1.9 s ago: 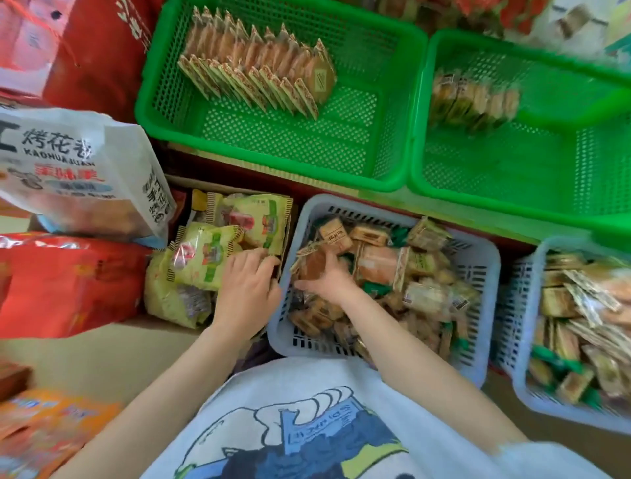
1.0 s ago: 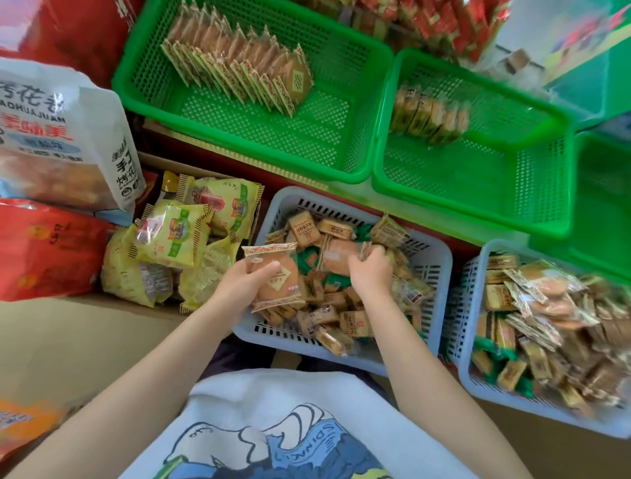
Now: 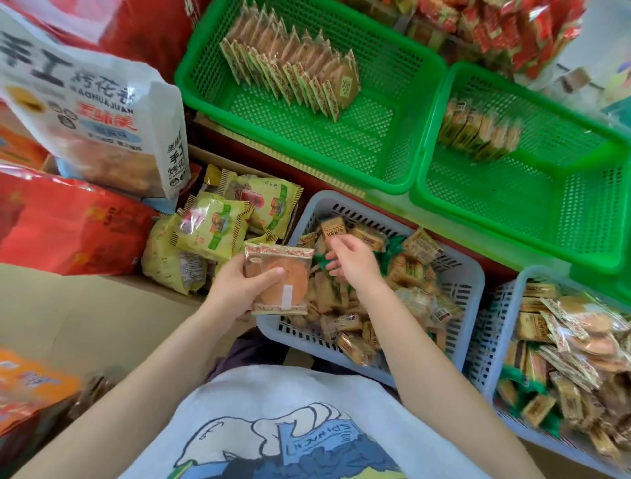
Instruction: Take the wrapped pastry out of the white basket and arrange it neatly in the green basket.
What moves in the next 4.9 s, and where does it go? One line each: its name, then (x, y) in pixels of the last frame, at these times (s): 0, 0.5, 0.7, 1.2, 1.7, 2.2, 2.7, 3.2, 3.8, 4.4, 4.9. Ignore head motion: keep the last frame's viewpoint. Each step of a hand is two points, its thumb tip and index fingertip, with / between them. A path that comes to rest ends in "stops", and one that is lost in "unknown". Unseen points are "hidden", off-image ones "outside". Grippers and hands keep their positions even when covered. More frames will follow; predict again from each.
round pastry in clear wrapper: (280, 281) (257, 271) (269, 268) hidden hidden hidden hidden hidden hidden hidden hidden
round pastry in clear wrapper: hidden (309, 261) (330, 254) (370, 235) (342, 155) (379, 95) (368, 89) (371, 95) stops
small rectangular wrapped pastry: (369, 238) (369, 238) (369, 238) (369, 238) (369, 238) (369, 238) (369, 238) (369, 238) (364, 250) (271, 239) (289, 236)
small rectangular wrapped pastry: (333, 230) (333, 230) (333, 230) (333, 230) (333, 230) (333, 230) (333, 230) (333, 230) (333, 230) (331, 234) (354, 225)
left hand: (283, 267)/(270, 257) (258, 259)/(241, 248) (275, 258)/(255, 245) (372, 207)/(369, 220) (346, 106)/(341, 135) (307, 144)/(294, 155) (306, 144)/(291, 157) (313, 198)/(312, 189) (310, 258)/(308, 231) (277, 238)/(266, 233) (290, 233)/(282, 222)
right hand: (334, 239)/(327, 240) (313, 261)/(320, 254) (344, 255)/(356, 242) (409, 198)/(399, 186) (356, 133)/(351, 142) (368, 80)/(399, 94) (350, 85)/(373, 92) (376, 234)/(374, 232) (386, 250)/(381, 251) (326, 238)/(335, 237) (359, 228)/(363, 229)

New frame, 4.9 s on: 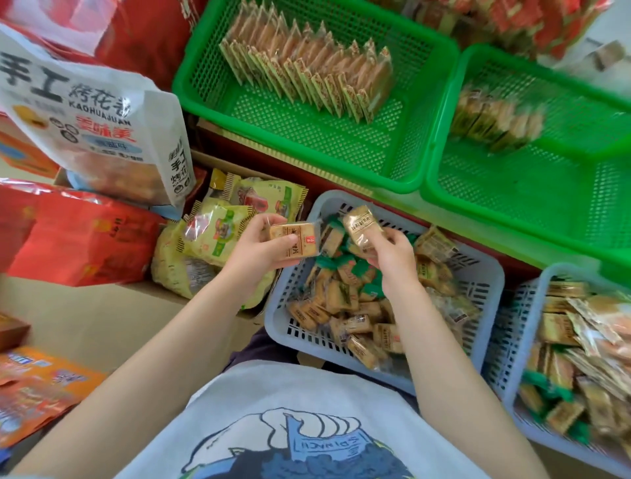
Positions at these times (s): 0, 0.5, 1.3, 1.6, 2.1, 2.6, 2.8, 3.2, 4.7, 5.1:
small rectangular wrapped pastry: (294, 240) (466, 239) (544, 134) (541, 140) stops
small rectangular wrapped pastry: (362, 226) (465, 228) (553, 138) (559, 143) (555, 146) stops
small rectangular wrapped pastry: hidden hidden (431, 304) (431, 304) (431, 304) (421, 308) (437, 296) (433, 270) (570, 145) (576, 149)
small rectangular wrapped pastry: hidden hidden hidden hidden hidden (426, 307) (434, 312) (464, 242) (575, 144) (580, 152)
left hand: (294, 237)/(287, 226) (473, 210)/(468, 214) (482, 202)/(453, 211) (488, 202)/(453, 212) (414, 275)/(404, 273) (415, 299)/(401, 289) (451, 290)/(425, 289) (460, 212)/(458, 229) (524, 194)/(501, 209) (524, 195)/(502, 207)
right hand: (367, 229)/(372, 230) (503, 222)/(507, 195) (540, 128)/(549, 139) (563, 155)/(566, 152) (455, 283)/(455, 281) (419, 312)/(440, 294) (440, 307)/(446, 285) (494, 246)/(487, 243) (596, 140)/(579, 143) (597, 157)/(598, 155)

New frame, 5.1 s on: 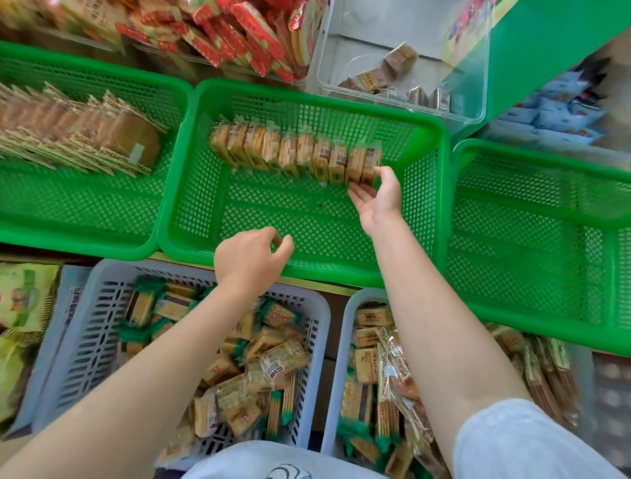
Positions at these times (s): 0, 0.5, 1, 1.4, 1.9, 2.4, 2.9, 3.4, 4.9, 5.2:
small rectangular wrapped pastry: (371, 165) (388, 177) (388, 177) (388, 177) (388, 177) (388, 177) (388, 177) (388, 177) hidden (365, 166)
small rectangular wrapped pastry: hidden hidden (210, 368) (199, 365) (140, 351) (131, 331) (270, 285) (373, 211) (466, 200) (407, 173)
small rectangular wrapped pastry: (241, 293) (241, 293) (241, 293) (241, 293) (241, 292) (220, 308) (275, 269) (377, 198) (473, 190) (427, 174)
left hand: (287, 230)/(274, 246) (239, 264)/(237, 277) (210, 364)/(210, 332) (200, 361)/(215, 353) (127, 336)/(142, 330) (111, 309)/(134, 309) (274, 256)/(286, 261) (345, 193)/(332, 185) (401, 188)/(408, 169) (361, 186)/(375, 165)
right hand: (367, 172)/(365, 170) (299, 280)/(284, 284) (270, 362)/(288, 328) (235, 326)/(233, 326) (229, 291)/(259, 297) (217, 307)/(240, 308) (286, 267)/(308, 247) (383, 186)/(393, 204) (496, 190)/(475, 201) (422, 163)/(446, 174)

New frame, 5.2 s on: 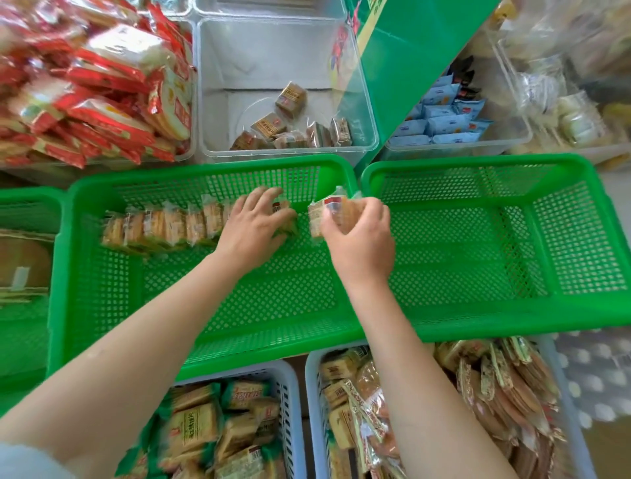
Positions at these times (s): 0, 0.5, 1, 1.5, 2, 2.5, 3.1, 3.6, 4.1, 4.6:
small rectangular wrapped pastry: (320, 218) (300, 215) stops
small rectangular wrapped pastry: (340, 213) (317, 215) (320, 215) stops
pair of small wrapped pastries: hidden hidden hidden hidden hidden (227, 476) (215, 472) outside (54, 476) (141, 282)
left hand: (284, 237)/(291, 213) (286, 233)/(284, 202) (281, 230)/(281, 191) (217, 400)/(226, 400) outside/(166, 467) outside/(172, 475) outside outside/(168, 467) (53, 426)/(86, 427) (105, 369)/(62, 303)
right hand: (328, 207)/(357, 209) (307, 218)/(324, 208) (321, 213)/(310, 217) (269, 325)/(248, 338) outside/(237, 407) outside/(242, 436) outside/(229, 435) outside outside/(74, 447) (115, 279)/(161, 274)

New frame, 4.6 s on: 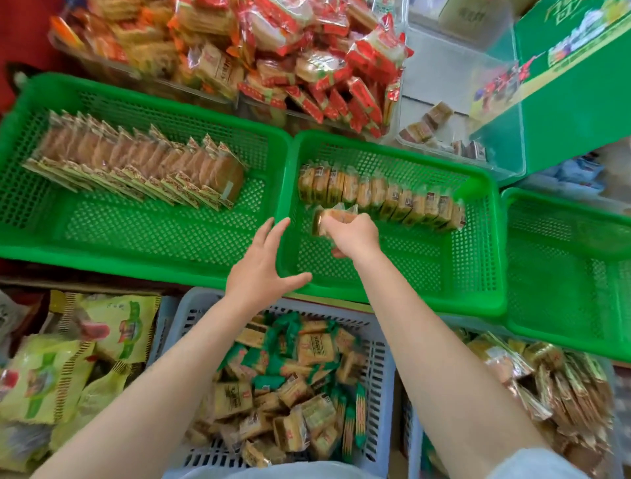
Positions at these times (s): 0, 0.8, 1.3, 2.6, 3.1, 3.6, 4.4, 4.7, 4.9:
pair of small wrapped pastries: (333, 221) (315, 192) (312, 203) stops
small rectangular wrapped pastry: hidden hidden hidden (272, 422) (234, 376) (306, 318) (332, 209) stops
small rectangular wrapped pastry: hidden hidden hidden hidden (301, 406) (322, 319) (347, 211) stops
left hand: (312, 274)/(289, 217) (291, 291)/(291, 222) (304, 298)/(290, 279) (275, 403)/(273, 401) (233, 370)/(234, 360) (318, 284)/(311, 289) (313, 280)/(288, 217) stops
right hand: (323, 212)/(341, 221) (299, 192)/(317, 200) (342, 260)/(333, 256) (314, 391)/(307, 396) (300, 401)/(313, 387) (314, 307)/(335, 275) (334, 210)/(354, 219) (330, 205)/(352, 208) (333, 210)/(353, 211)

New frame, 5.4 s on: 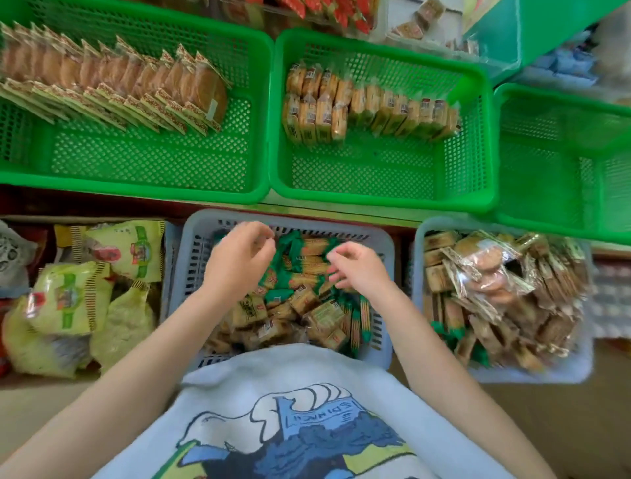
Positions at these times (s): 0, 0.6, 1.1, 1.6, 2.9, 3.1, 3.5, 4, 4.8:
small rectangular wrapped pastry: hidden (307, 305) (243, 314) (279, 259) (293, 151) (293, 153) (296, 139) (293, 145) (293, 145)
small rectangular wrapped pastry: hidden hidden (300, 300) (301, 256) (307, 144) (308, 146) (312, 137) (309, 147) (309, 147)
small rectangular wrapped pastry: hidden hidden hidden hidden (323, 328) (323, 328) (323, 328) (323, 328) (293, 313)
left hand: (270, 237)/(272, 233) (290, 312)/(288, 298) (237, 311)/(240, 301) (267, 233)/(280, 237) (285, 181)/(285, 164) (286, 182)/(284, 182) (284, 182)/(284, 180) (254, 221)/(257, 208) (252, 309)/(235, 292)
right hand: (330, 255)/(329, 258) (321, 298)/(304, 302) (291, 312)/(312, 289) (305, 238)/(305, 249) (272, 122)/(313, 150) (288, 138)/(309, 160) (290, 125)/(313, 147) (317, 203)/(310, 199) (287, 308)/(298, 302)

